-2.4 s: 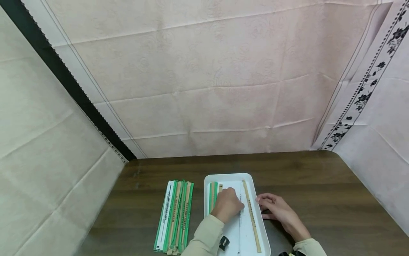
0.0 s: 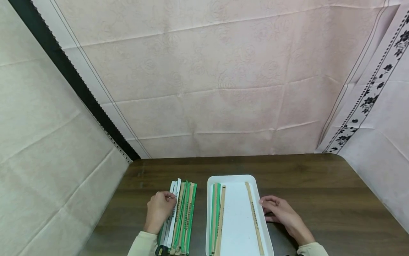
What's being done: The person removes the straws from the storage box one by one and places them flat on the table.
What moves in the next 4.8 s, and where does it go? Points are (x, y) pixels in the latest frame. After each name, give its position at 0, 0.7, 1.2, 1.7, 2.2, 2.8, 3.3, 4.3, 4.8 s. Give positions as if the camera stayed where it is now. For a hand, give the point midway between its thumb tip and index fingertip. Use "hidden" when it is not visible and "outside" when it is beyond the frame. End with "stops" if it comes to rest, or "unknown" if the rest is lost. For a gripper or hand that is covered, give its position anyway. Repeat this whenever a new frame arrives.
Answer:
tan paper-wrapped straw: (255, 218) (255, 218) (255, 218) (255, 218) (256, 218) (249, 215) (223, 212) (175, 211) (176, 213)
left hand: (174, 198) (193, 188) (231, 191) (245, 201) (251, 206) (246, 201) (223, 193) (173, 196) (175, 201)

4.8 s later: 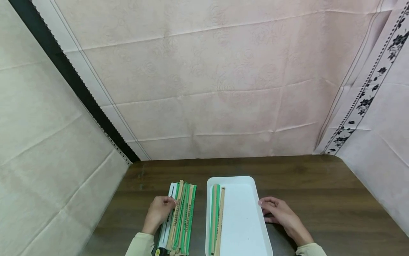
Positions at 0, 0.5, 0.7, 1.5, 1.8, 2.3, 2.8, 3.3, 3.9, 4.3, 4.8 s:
tan paper-wrapped straw: hidden hidden hidden hidden hidden hidden (221, 225) (222, 220) (225, 220) (226, 213) (212, 205)
left hand: (175, 202) (176, 199) (180, 194) (223, 206) (224, 213) (219, 207) (219, 206) (219, 206) (222, 200) (222, 195) (209, 187)

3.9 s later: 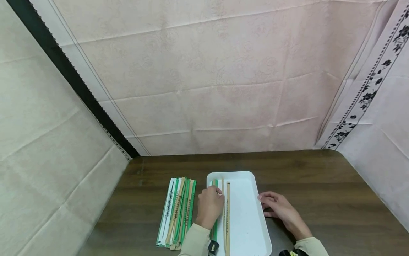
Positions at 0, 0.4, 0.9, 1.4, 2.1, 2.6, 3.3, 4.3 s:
tan paper-wrapped straw: (224, 215) (225, 208) (211, 201) (181, 201) (163, 206) (165, 208) stops
left hand: (221, 195) (222, 190) (209, 183) (182, 185) (161, 192) (165, 195) (168, 188) (220, 182)

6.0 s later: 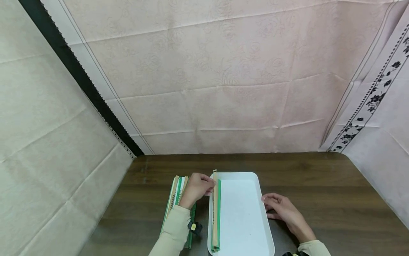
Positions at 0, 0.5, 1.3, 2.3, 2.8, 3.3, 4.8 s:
tan paper-wrapped straw: (215, 208) (188, 204) (169, 211) (169, 211) (168, 211) (168, 211) hidden
green paper-wrapped straw: (219, 215) (219, 215) (219, 215) (219, 215) (219, 215) (222, 216) (213, 206)
left hand: (213, 183) (188, 181) (172, 189) (196, 174) (222, 186) (224, 195) (213, 181)

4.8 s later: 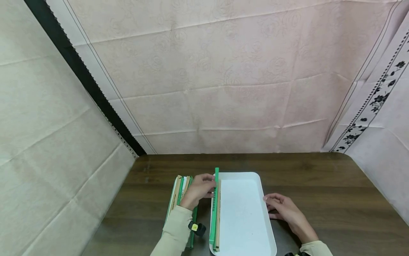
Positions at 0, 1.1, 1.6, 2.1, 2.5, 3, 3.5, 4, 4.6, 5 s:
green paper-wrapped straw: (215, 206) (176, 205) stops
tan paper-wrapped straw: (219, 216) (219, 216) (219, 216) (219, 216) (219, 216) (219, 216) (219, 218) (223, 216) (224, 212) (214, 206)
left hand: (215, 181) (177, 185) (177, 188) (187, 178) (213, 179) (221, 188) (220, 190) (223, 194) (224, 187) (210, 183)

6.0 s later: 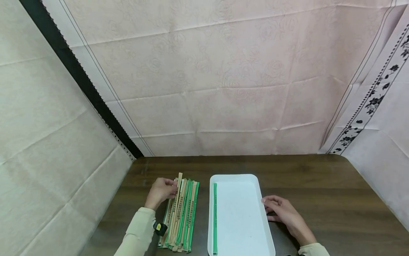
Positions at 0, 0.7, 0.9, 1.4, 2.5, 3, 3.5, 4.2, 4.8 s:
green paper-wrapped straw: (215, 218) (215, 218) (215, 218) (215, 218) (224, 222) (228, 218) (207, 205) (176, 201) (175, 210)
left hand: (175, 186) (179, 181) (187, 177) (219, 184) (224, 197) (227, 198) (208, 182) (177, 182) (177, 189)

